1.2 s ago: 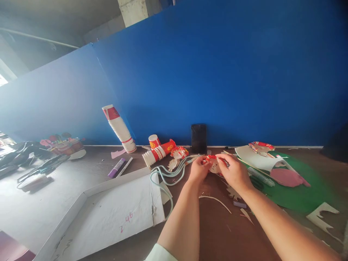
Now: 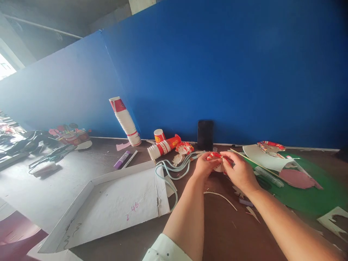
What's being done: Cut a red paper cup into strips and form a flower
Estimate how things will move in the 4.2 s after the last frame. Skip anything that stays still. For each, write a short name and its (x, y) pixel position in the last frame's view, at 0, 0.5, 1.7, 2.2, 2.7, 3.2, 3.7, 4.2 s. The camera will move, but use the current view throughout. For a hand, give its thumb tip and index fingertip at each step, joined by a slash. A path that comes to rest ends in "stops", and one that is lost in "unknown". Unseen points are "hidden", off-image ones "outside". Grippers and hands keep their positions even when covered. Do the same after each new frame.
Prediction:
red and white paper cup flower: (216, 160) (215, 160) (214, 162) (216, 157) (223, 159) (222, 160) (221, 159) (226, 155)
left hand: (225, 159)/(220, 155) (221, 158)/(219, 157) (218, 158)/(218, 158) (214, 157)/(211, 153) (220, 160)/(218, 155) (220, 159)/(217, 151) (219, 157)/(219, 152) (224, 156)/(214, 151)
right hand: (224, 159)/(221, 153) (224, 159)/(221, 153) (222, 160)/(219, 154) (219, 160)/(226, 147) (227, 158)/(229, 147) (223, 158)/(224, 151) (221, 158)/(222, 152) (228, 156)/(230, 150)

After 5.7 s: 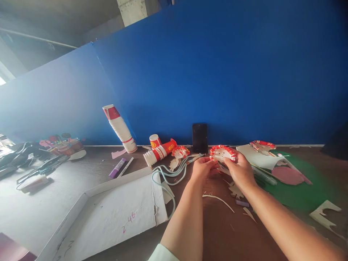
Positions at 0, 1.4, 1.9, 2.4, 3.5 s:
red and white paper cup flower: (223, 154) (222, 155) (221, 155) (221, 155) (198, 153)
white glue stick: (223, 169) (223, 169) (223, 169) (223, 169) (216, 168)
left hand: (219, 158)/(216, 159) (211, 157)/(211, 157) (211, 153)/(207, 155) (215, 155)/(209, 155) (196, 155)/(194, 156)
right hand: (225, 157)/(227, 149) (224, 157)/(225, 150) (223, 158)/(224, 150) (222, 157)/(222, 150) (219, 170)/(217, 166)

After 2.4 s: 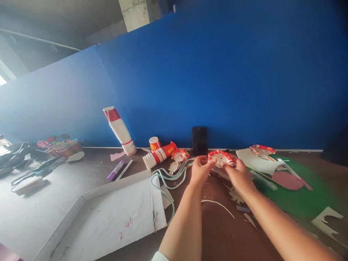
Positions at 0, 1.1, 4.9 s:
red and white paper cup flower: (221, 159) (198, 156) (205, 160)
white glue stick: (220, 173) (216, 172) (236, 168)
left hand: (215, 159)/(209, 158) (196, 158)/(194, 159) (204, 161)/(202, 160)
right hand: (221, 161)/(222, 154) (219, 174)/(217, 170) outside/(259, 259)

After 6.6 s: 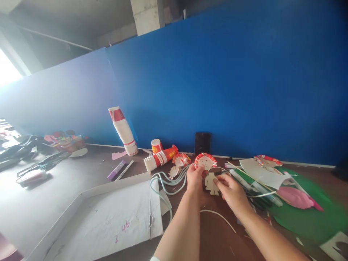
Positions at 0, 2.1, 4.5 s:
red and white paper cup flower: (206, 162) (214, 166) (208, 159)
white notched paper cutout: (212, 183) (217, 184) (214, 171)
left hand: (205, 164)/(201, 165) (216, 169)/(212, 168) (202, 166)/(209, 164)
right hand: (215, 179)/(215, 180) (219, 177)/(218, 174) (221, 177)/(222, 178)

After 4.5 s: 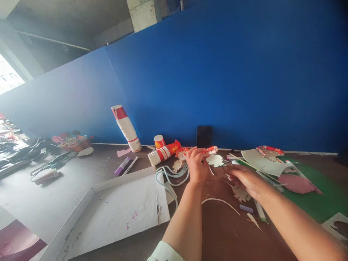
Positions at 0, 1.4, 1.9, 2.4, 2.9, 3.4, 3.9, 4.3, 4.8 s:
red and white paper cup flower: (209, 151) (218, 162) (222, 167) (222, 169) (223, 173) stops
white notched paper cutout: (215, 160) (224, 189) stops
light blue glue pen: hidden hidden (279, 180) (243, 156) (234, 165) (231, 165) (230, 164) (232, 166) (239, 161)
thin white cup rim strip: hidden (265, 186) (262, 180) (265, 186) (272, 199) stops
left hand: (204, 158)/(211, 156) (214, 162)/(215, 160) (219, 163)/(218, 162) (219, 166)/(219, 165) (219, 169)/(220, 168) (222, 170)/(222, 168) (223, 171)/(223, 169) (223, 172)/(223, 170) (220, 171)/(222, 169)
right hand: (223, 167)/(224, 168) (280, 185)/(281, 184) (277, 181)/(290, 184) (232, 161)/(234, 158) (228, 167)/(229, 161) (226, 168)/(226, 162) (225, 167)/(226, 161) (228, 168)/(227, 163) (232, 164)/(232, 160)

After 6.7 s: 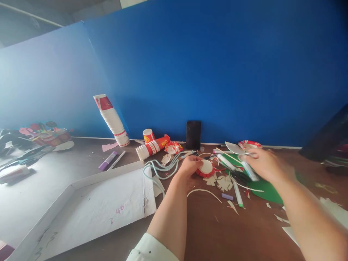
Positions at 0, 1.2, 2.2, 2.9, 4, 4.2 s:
white glue stick: (226, 162) (210, 156) (211, 156) (215, 154) (211, 155) (217, 151)
right hand: (242, 154)/(246, 151) (209, 159)/(210, 156) (210, 160)/(210, 157) (213, 157)/(215, 158) (210, 158)/(211, 156) (216, 153)/(218, 152)

